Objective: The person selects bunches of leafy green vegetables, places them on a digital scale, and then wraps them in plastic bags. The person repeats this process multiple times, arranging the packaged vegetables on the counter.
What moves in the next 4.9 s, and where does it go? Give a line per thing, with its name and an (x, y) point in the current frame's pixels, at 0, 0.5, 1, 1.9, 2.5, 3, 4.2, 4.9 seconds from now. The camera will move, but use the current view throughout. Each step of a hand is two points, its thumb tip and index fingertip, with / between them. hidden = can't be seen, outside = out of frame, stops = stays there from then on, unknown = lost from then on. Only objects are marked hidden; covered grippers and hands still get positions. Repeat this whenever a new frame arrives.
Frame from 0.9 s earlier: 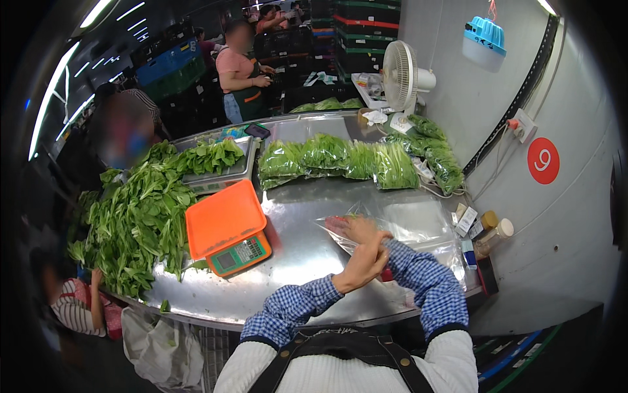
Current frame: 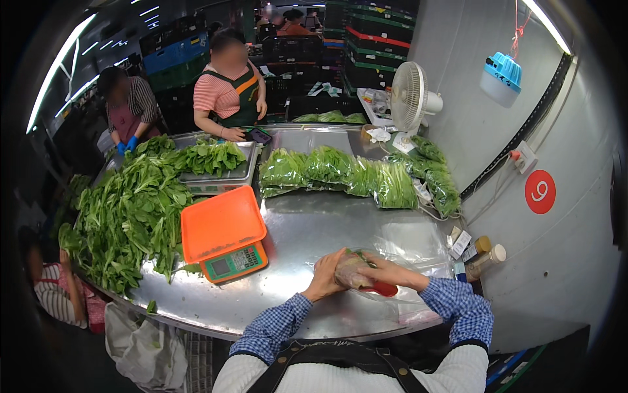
clear plastic bag: (351, 270) (358, 255) (356, 274) (367, 258) (328, 245) (322, 249) (334, 258) (333, 258)
red and yellow rice bag sheet: (368, 278) (364, 252) (360, 280) (499, 212) (428, 278) stops
bunch of leafy greens: (357, 261) (362, 262) (368, 263) (360, 265) (332, 262) (327, 268) (335, 273) (332, 238)
left hand: (352, 285)/(345, 248) (356, 263)/(354, 239) (356, 288)/(357, 260) (361, 281)/(343, 253) (306, 235)/(308, 237) (292, 235)/(295, 235) (292, 241)/(294, 245) (308, 270)/(298, 267)
right hand: (359, 274)/(361, 256) (381, 253)/(377, 248) (375, 275)/(376, 272) (477, 268)/(479, 262) (356, 238)/(357, 237) (343, 224)/(343, 227) (382, 236)/(379, 239) (361, 272)/(363, 278)

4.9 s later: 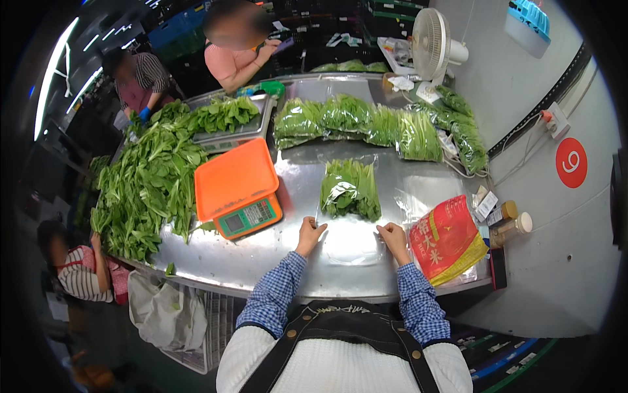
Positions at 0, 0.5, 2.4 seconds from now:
left hand: (324, 224)/(315, 221) (317, 248)/(318, 251) (320, 238)/(321, 234)
right hand: (379, 227)/(381, 234) (354, 244)/(359, 248) (418, 335)/(417, 326)

